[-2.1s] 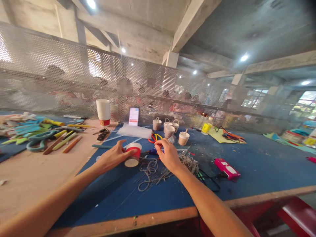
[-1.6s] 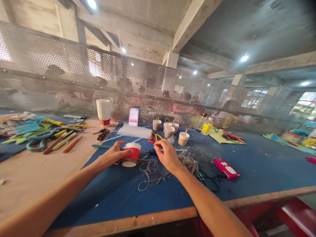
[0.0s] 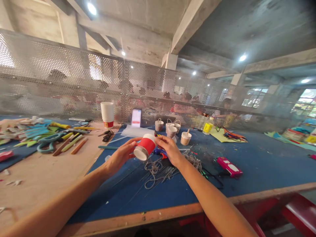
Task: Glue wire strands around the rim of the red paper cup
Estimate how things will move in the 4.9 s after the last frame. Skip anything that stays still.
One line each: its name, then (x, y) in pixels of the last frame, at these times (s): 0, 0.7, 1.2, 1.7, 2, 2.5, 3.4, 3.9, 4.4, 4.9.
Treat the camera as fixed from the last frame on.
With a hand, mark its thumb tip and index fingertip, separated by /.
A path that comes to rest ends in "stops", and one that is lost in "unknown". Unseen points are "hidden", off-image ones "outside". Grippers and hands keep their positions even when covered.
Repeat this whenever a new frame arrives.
red and white paper cup: (145, 147) (147, 149) (145, 145) (145, 145) (145, 145) (143, 145) (141, 149) (141, 150) (141, 152) (142, 153)
left hand: (137, 142)/(145, 139) (138, 147)/(142, 146) (136, 145)/(137, 146) (136, 145)/(138, 146) (137, 146)/(137, 147) (138, 148)/(139, 146) (141, 150)/(143, 148) (141, 149)/(143, 147) (141, 150)/(144, 149) (142, 151)/(143, 151)
right hand: (155, 140)/(154, 142) (155, 142)/(151, 147) (155, 143)/(155, 137) (147, 154)/(153, 140) (147, 154)/(154, 136) (148, 152)/(156, 136) (147, 154)/(151, 142) (154, 144)/(153, 143) (152, 147)/(150, 148) (154, 145)/(155, 146)

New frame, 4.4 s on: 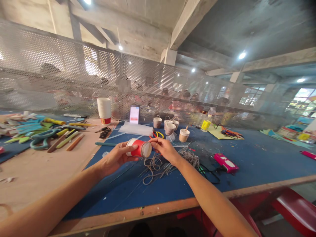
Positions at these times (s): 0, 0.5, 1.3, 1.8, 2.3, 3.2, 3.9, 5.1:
red and white paper cup: (139, 148) (140, 149) (141, 152) (140, 151) (138, 148) (131, 139) (134, 142) (127, 138)
left hand: (139, 146)/(142, 145) (140, 148)/(141, 148) (143, 151)/(144, 151) (143, 151)/(143, 151) (140, 147)/(141, 146) (135, 140)/(135, 138) (139, 143)/(138, 140) (131, 140)/(128, 135)
right hand: (150, 143)/(148, 144) (153, 141)/(154, 142) (151, 143)/(152, 144) (151, 142)/(153, 144) (154, 140)/(152, 145) (147, 149)/(150, 152) (147, 148)/(149, 141) (173, 133)/(171, 138)

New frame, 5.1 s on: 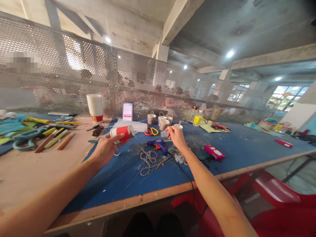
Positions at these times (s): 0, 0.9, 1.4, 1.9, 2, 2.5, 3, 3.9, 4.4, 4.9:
red and white paper cup: (122, 134) (123, 134) (123, 135) (137, 147) (136, 145) (136, 146) (135, 144) (127, 135) (124, 134) (123, 132)
blue hot glue gun: (157, 145) (162, 132) (154, 120) (161, 119) (163, 116) (156, 118) (160, 126) (156, 118) (146, 132) (143, 136)
left hand: (126, 135)/(123, 131) (127, 135)/(125, 132) (127, 136)/(127, 133) (138, 148)/(140, 144) (136, 146)/(138, 143) (136, 146)/(138, 143) (134, 145)/(137, 142) (131, 137)/(130, 133) (130, 135)/(128, 132) (129, 135)/(127, 132)
right hand: (168, 128)/(165, 132) (165, 134)/(167, 137) (161, 127)/(160, 130) (164, 122)/(161, 123) (165, 121)/(162, 121) (161, 122)/(153, 123) (160, 127)/(158, 129) (159, 124)/(157, 125) (147, 140)/(147, 139) (144, 145)/(147, 144)

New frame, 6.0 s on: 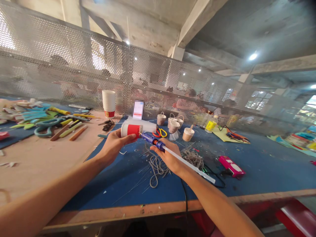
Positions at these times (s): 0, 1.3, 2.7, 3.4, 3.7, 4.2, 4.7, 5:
red and white paper cup: (132, 131) (131, 130) (132, 131) (133, 132) (135, 133) (125, 126) (127, 125) (134, 132)
blue hot glue gun: (154, 142) (154, 143) (155, 141) (156, 140) (157, 138) (164, 132) (157, 138) (155, 143)
left hand: (137, 134)/(135, 130) (137, 134)/(134, 129) (138, 135)/(136, 130) (138, 138)/(137, 133) (140, 139)/(139, 133) (132, 128)/(129, 122) (130, 128)/(128, 122) (137, 135)/(135, 131)
right hand: (151, 148)/(157, 147) (151, 149)/(156, 148) (152, 147)/(158, 147) (153, 145)/(159, 146) (155, 143)/(159, 144) (161, 138)/(163, 137) (157, 142)/(161, 144) (155, 145)/(160, 147)

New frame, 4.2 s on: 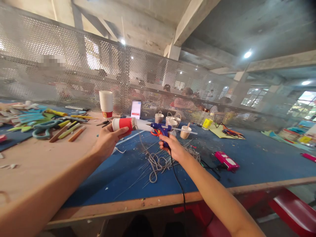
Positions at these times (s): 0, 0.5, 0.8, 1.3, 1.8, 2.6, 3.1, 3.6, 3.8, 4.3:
red and white paper cup: (124, 125) (125, 124) (133, 131) (135, 133) (134, 134) (138, 137) stops
blue hot glue gun: (161, 130) (155, 137) (153, 142) (153, 145) stops
left hand: (130, 127)/(127, 122) (129, 127)/(127, 121) (135, 133)/(134, 130) (139, 136)/(138, 132) (140, 137)/(139, 132) (142, 143)/(141, 137) stops
right hand: (159, 136)/(161, 135) (155, 140)/(159, 142) (153, 144)/(159, 145) (148, 141)/(147, 139) (145, 141)/(147, 143) (147, 132)/(148, 134) stops

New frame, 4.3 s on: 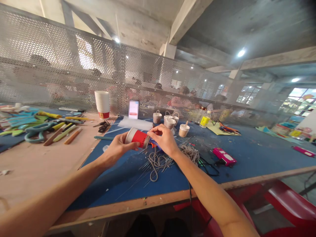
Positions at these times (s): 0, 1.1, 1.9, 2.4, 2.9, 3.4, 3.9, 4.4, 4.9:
red and white paper cup: (138, 138) (139, 141) (133, 134) (130, 129) stops
blue hot glue gun: (154, 143) (154, 143) (154, 143) (150, 143) (156, 131) (165, 117) (155, 133) (153, 135) (153, 135)
left hand: (142, 143)/(141, 139) (143, 145)/(142, 141) (134, 131)/(137, 132) (130, 129)/(133, 130) (129, 128)/(131, 129) (128, 128)/(130, 128) (129, 129)/(132, 128) stops
right hand: (148, 133)/(150, 134) (149, 134)/(150, 135) (150, 133)/(149, 140) (154, 142)/(158, 142) (158, 134)/(162, 135) (161, 125)/(162, 128) (152, 140)/(152, 138) (151, 142)/(154, 139) (151, 142)/(153, 140)

